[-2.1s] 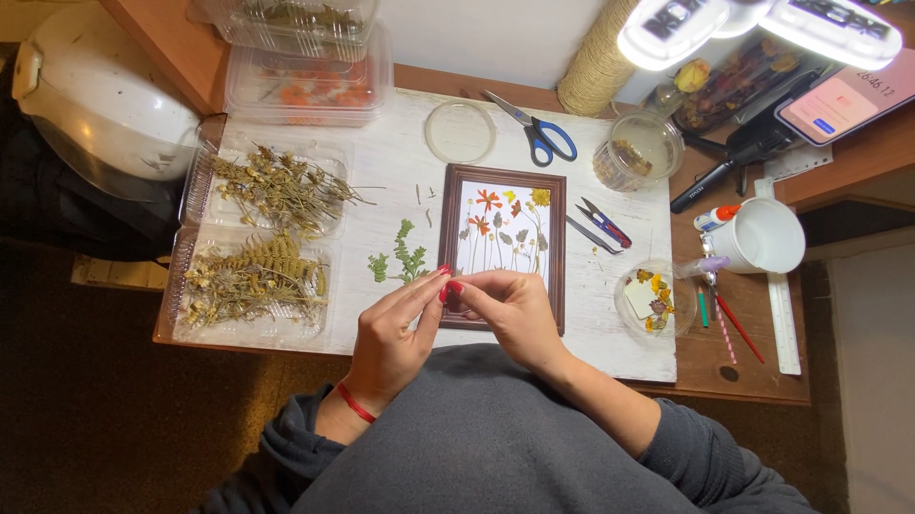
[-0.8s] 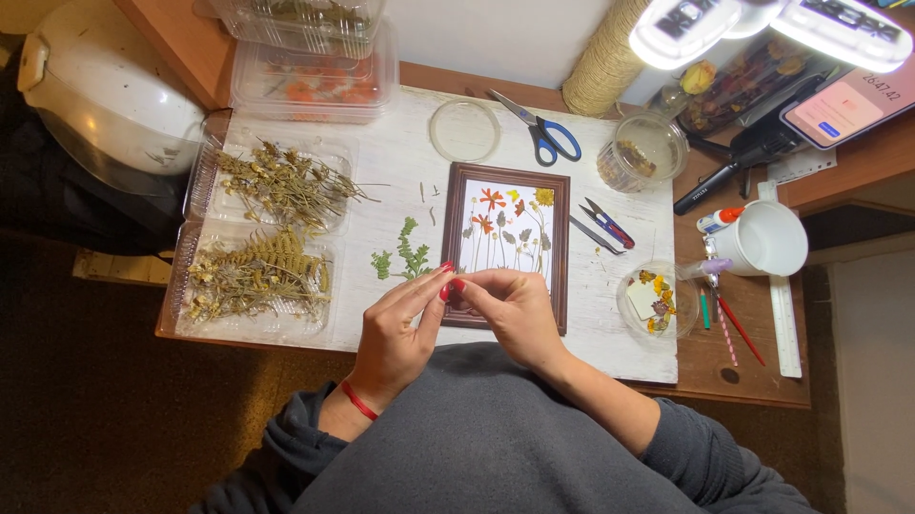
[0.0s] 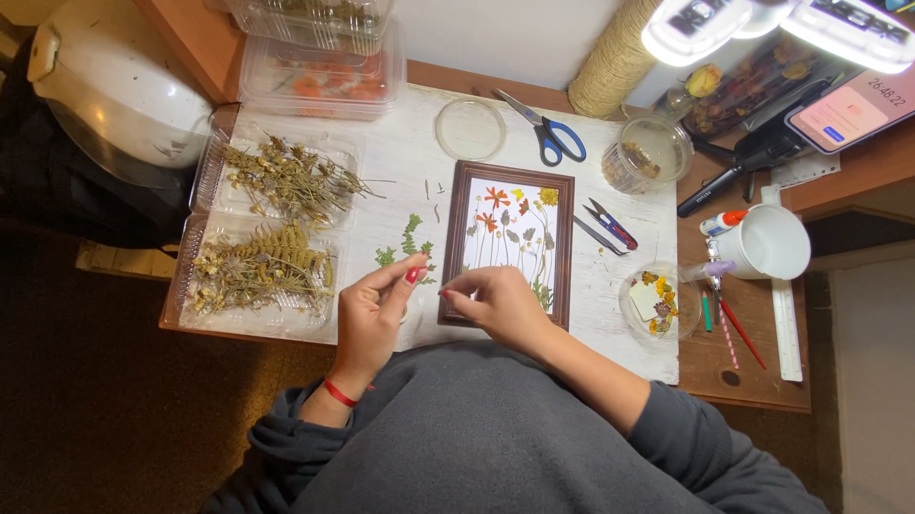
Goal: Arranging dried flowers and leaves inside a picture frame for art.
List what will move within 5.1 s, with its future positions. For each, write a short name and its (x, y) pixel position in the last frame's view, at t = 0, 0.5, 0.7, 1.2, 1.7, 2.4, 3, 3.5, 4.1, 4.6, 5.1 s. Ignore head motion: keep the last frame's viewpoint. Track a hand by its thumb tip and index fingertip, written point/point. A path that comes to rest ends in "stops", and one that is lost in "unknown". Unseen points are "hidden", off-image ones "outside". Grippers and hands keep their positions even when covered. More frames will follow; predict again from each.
metal tweezers: (598, 237) (598, 237) (595, 233) (589, 227) (621, 205) (545, 239) (520, 246) (513, 256) (516, 262) (527, 248) (518, 243)
small dried stem piece: (430, 267) (433, 266) (435, 266) (438, 266) (444, 267) (479, 289) (478, 291) (474, 292) (472, 293) (493, 286) (483, 288)
left hand: (416, 275)/(423, 256) (393, 289)/(407, 257) (399, 293)/(414, 261) (413, 301)/(430, 266) (419, 301)/(437, 269) (447, 315)/(468, 293) (451, 318)/(469, 294) (447, 318)/(464, 295) (447, 318)/(465, 293) (451, 315)/(456, 269) (470, 308)/(465, 282)
right hand: (450, 293)/(447, 289) (454, 298)/(461, 294) (584, 229)/(585, 225) (597, 242)/(605, 237) (617, 215)/(628, 205) (527, 245)/(510, 232) (502, 261)/(493, 252) (492, 272)/(489, 268) (491, 275)/(491, 271) (505, 263)/(505, 262) (502, 259)/(508, 261)

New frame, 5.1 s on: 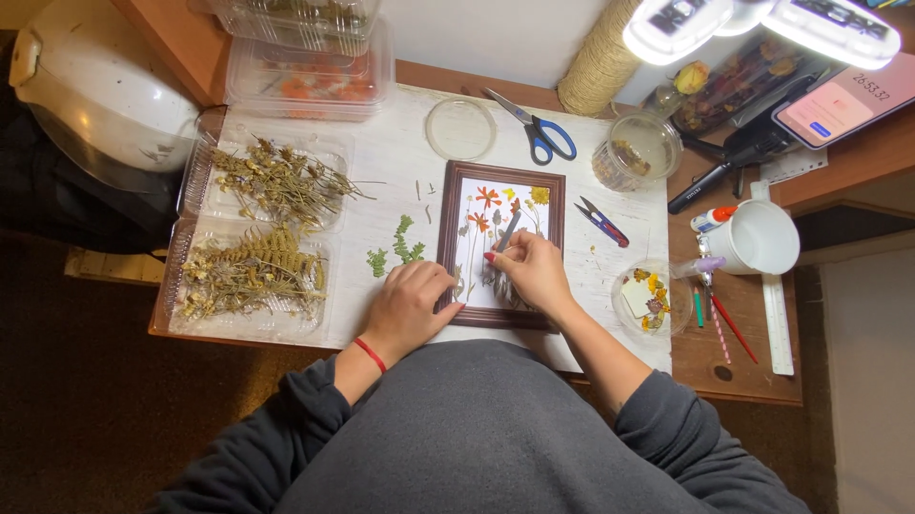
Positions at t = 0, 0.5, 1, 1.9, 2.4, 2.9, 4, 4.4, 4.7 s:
metal tweezers: (505, 240) (508, 248) (496, 250) (490, 254) (491, 252) (493, 251) (503, 246) (489, 246) (484, 246)
left hand: (459, 306)/(454, 279) (456, 299)/(459, 293) (454, 296)/(458, 289) (456, 296)/(458, 295) stops
right hand: (491, 256)/(498, 257) (496, 262)/(503, 265) (490, 263)/(487, 262) (480, 262)/(479, 264) (481, 259)/(481, 264) (481, 264)/(479, 265) (491, 256)/(500, 259) (479, 260)/(486, 260) (472, 260)/(479, 262)

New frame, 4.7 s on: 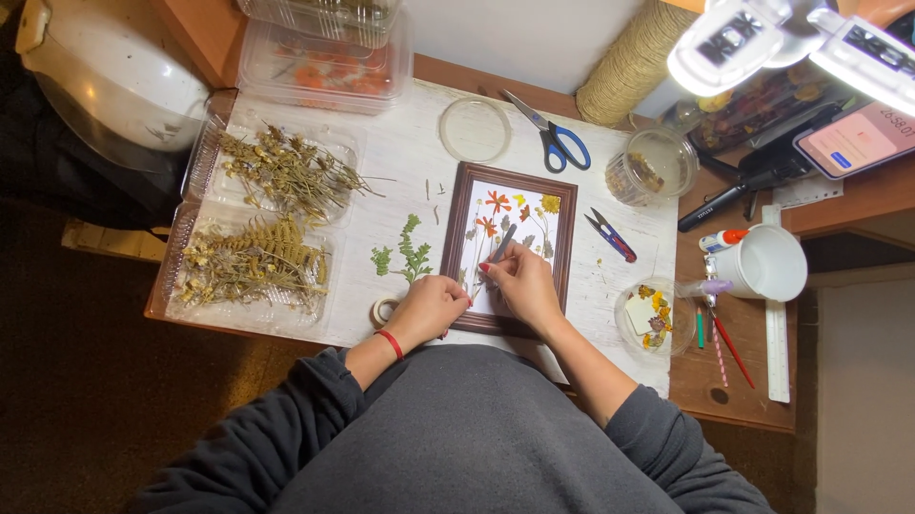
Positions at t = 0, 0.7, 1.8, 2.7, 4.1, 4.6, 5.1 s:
metal tweezers: (497, 253) (496, 254) (498, 251) (496, 252) (488, 283) (481, 294) (499, 271)
left hand: (467, 299)/(465, 305) (465, 303)/(463, 303) (466, 315)/(475, 294) (478, 321)/(466, 298) (469, 319)/(466, 307) (465, 319)/(465, 306) (424, 307)/(428, 298)
right hand: (485, 267)/(491, 269) (485, 269)/(492, 267) (485, 269)/(493, 267) (485, 269)/(498, 270) (494, 297)/(492, 289) (491, 309)/(496, 295) (503, 289)/(500, 291)

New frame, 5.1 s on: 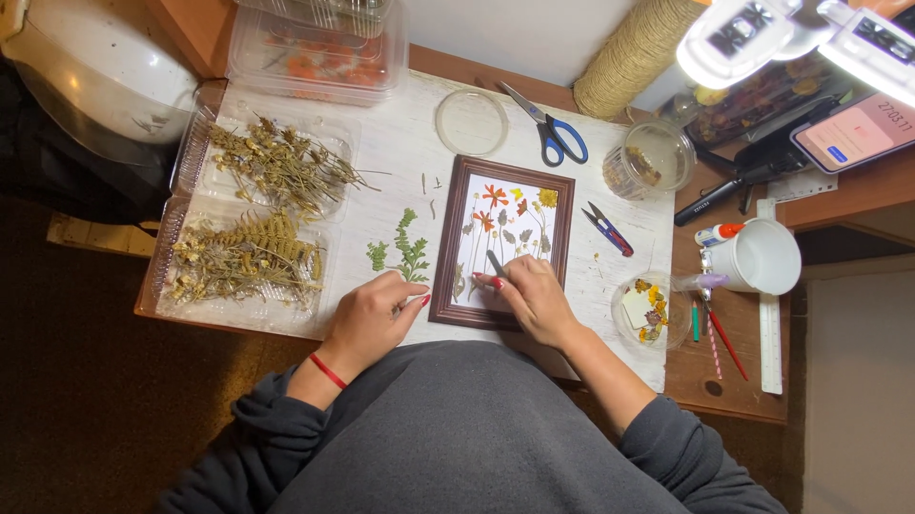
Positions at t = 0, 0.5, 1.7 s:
metal tweezers: (496, 266) (477, 290) (546, 215)
right hand: (500, 283)/(496, 285) (488, 305)/(492, 292) (540, 228)/(528, 229)

